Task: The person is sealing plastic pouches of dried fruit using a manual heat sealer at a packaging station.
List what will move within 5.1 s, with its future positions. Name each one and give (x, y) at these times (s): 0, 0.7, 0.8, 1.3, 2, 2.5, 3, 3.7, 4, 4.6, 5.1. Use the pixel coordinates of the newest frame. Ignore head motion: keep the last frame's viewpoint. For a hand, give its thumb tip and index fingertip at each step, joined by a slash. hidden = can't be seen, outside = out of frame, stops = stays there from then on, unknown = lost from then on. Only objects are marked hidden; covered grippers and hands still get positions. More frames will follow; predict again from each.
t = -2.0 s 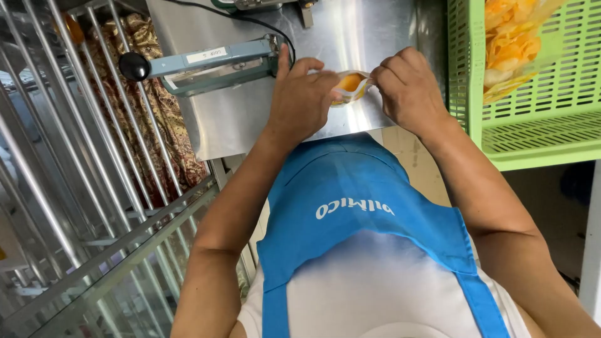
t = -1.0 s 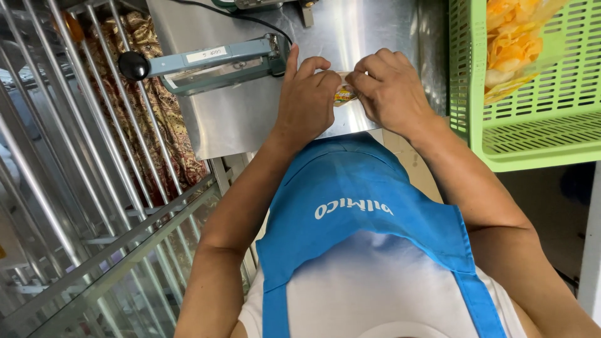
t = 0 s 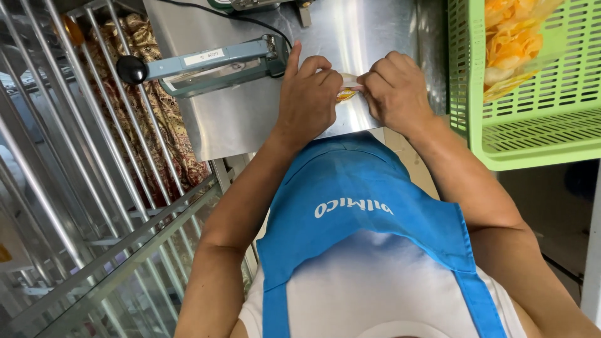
white pouch of dried fruit with yellow label: (348, 88) (348, 91) (341, 92) (328, 93) (184, 144) (13, 208) hidden hidden hidden hidden hidden
white pouch of dried fruit with yellow label: hidden hidden hidden hidden outside outside outside outside outside (338, 94) (335, 90)
left hand: (333, 80)/(332, 92) (330, 78)/(333, 94) (332, 82)/(324, 91) (293, 97)/(287, 100) (151, 157)/(151, 145) (0, 223)/outside outside (217, 141)/(213, 114) (264, 129)/(254, 93) (305, 103)/(315, 83) (295, 104)/(298, 96)
right hand: (360, 78)/(373, 85) (360, 83)/(366, 87) (358, 84)/(366, 87) (356, 91)/(371, 83) (332, 97)/(330, 92) (295, 118)/(296, 110) (293, 120)/(295, 113) outside outside (360, 105)/(357, 105) (363, 91)/(372, 88)

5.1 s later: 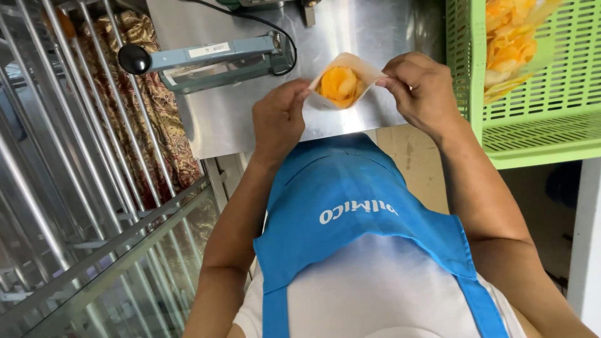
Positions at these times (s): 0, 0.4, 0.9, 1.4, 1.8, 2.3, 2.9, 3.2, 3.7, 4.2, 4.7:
white pouch of dried fruit with yellow label: (342, 83) (336, 79) (327, 87) (337, 91) (339, 84) (338, 91) (338, 86) (335, 88) (336, 78) (340, 89) (339, 97)
left hand: (307, 92)/(309, 84) (308, 97)/(311, 85) (299, 94)/(302, 85) (314, 97)/(324, 92) (303, 91)/(307, 87) (319, 100)/(321, 92) (310, 92)/(314, 88) (310, 95)/(313, 90) (320, 95)/(320, 82) (326, 98)/(322, 87) (320, 91)/(318, 91)
right hand: (376, 80)/(385, 77) (361, 88)/(365, 76) (349, 90)/(348, 84) (361, 91)/(353, 87) (367, 80)/(371, 80) (353, 94)/(356, 88) (359, 85)/(362, 77) (361, 84)/(364, 82) (375, 78)/(366, 72) (359, 88)/(360, 83) (363, 83)/(370, 83)

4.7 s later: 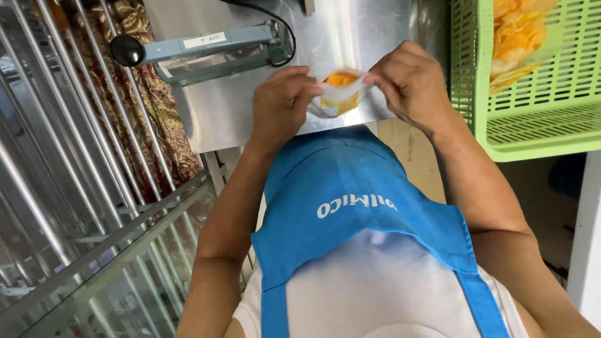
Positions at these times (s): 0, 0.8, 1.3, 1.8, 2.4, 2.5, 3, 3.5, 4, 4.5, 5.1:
white pouch of dried fruit with yellow label: (339, 92) (338, 92) (339, 97) (340, 99) (344, 94) (344, 94) (346, 88) (343, 85) (344, 87) (343, 86) (343, 79)
left hand: (319, 86)/(317, 86) (325, 90)/(322, 79) (323, 84)/(316, 86) (327, 86)/(322, 87) (331, 89)/(330, 85) (329, 88)/(333, 84) (337, 86)/(334, 80) (333, 79)/(330, 82) (331, 81)/(339, 84) (332, 76)/(339, 80) (330, 73)/(327, 78)
right hand: (363, 78)/(371, 78) (354, 83)/(363, 76) (358, 77)/(369, 79) (349, 86)/(358, 83) (365, 80)/(364, 85) (353, 87)/(364, 85) (368, 77)/(365, 83) (356, 79)/(356, 79) (347, 80)/(349, 78) (354, 80)/(350, 76) (351, 69)/(365, 76)

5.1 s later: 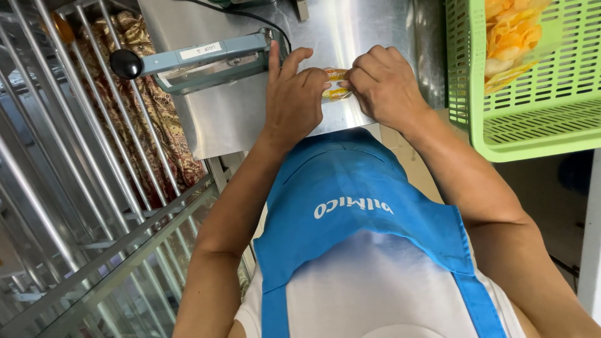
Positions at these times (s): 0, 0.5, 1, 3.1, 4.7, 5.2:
white pouch of dried fruit with yellow label: hidden hidden hidden outside outside (333, 79)
left hand: (323, 79)/(320, 84) (309, 87)/(290, 90) (310, 97)/(301, 90) outside (251, 144)/(249, 121) (299, 93)/(296, 73)
right hand: (343, 74)/(357, 80) (351, 82)/(368, 78) (354, 85)/(366, 79) (277, 146)/(278, 143) outside (360, 79)/(363, 66)

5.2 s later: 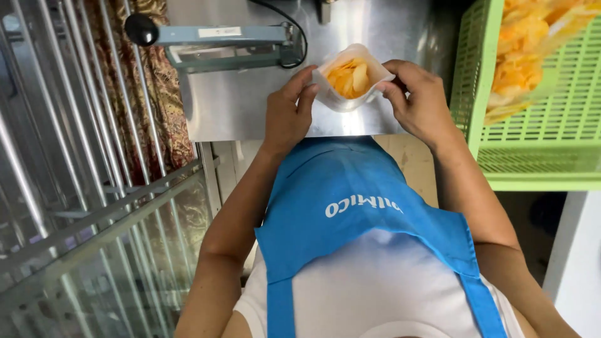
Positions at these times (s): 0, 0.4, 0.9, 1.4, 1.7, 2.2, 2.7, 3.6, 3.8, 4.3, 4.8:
white pouch of dried fruit with yellow label: (350, 78) (356, 83) (342, 83) (345, 83) (344, 85) (344, 79) (341, 87) (347, 89) (343, 88) (336, 89) (339, 94)
left hand: (316, 85)/(316, 65) (326, 84)/(334, 74) (316, 84)/(319, 79) (313, 86)/(318, 75) (327, 86)/(331, 77) (313, 75)/(319, 78) (321, 87)/(317, 86) (338, 95)/(333, 91) (333, 90)/(326, 91) (325, 88)/(317, 86) (331, 91)/(324, 95)
right hand: (378, 81)/(382, 69) (381, 87)/(379, 85) (366, 84)/(369, 83) (369, 84)/(368, 79) (363, 84)/(363, 81) (374, 67)/(381, 71) (365, 77)/(369, 81) (357, 86)/(361, 85) (358, 81)/(361, 86) (350, 86)/(356, 83) (354, 87)/(357, 89)

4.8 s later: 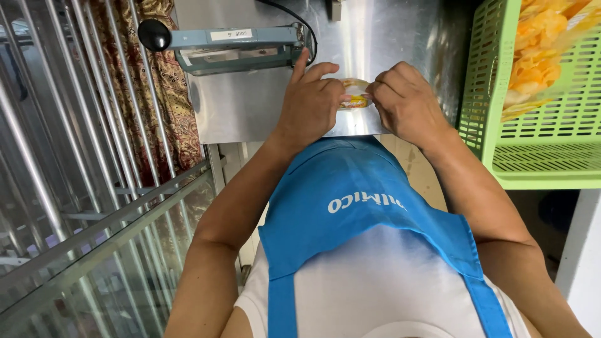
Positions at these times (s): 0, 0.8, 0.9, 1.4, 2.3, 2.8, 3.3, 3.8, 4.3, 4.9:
white pouch of dried fruit with yellow label: (353, 94) (351, 95) (351, 95) (354, 91) (269, 155) (35, 153) hidden hidden hidden hidden
white pouch of dried fruit with yellow label: outside outside outside outside outside outside outside outside (417, 11) (365, 86)
left hand: (346, 91)/(339, 95) (342, 89)/(336, 97) (339, 93)/(335, 96) (323, 94)/(317, 95) (248, 155)/(252, 150) (35, 174)/(22, 162) outside outside (279, 95)/(287, 71) (355, 84)/(365, 65)
right hand: (370, 87)/(373, 89) (354, 95)/(378, 95) (357, 96)/(386, 95) (384, 88)/(408, 86) (360, 114)/(356, 101) (323, 120)/(322, 115) (317, 118)/(320, 112) (396, 37)/(404, 47) unknown

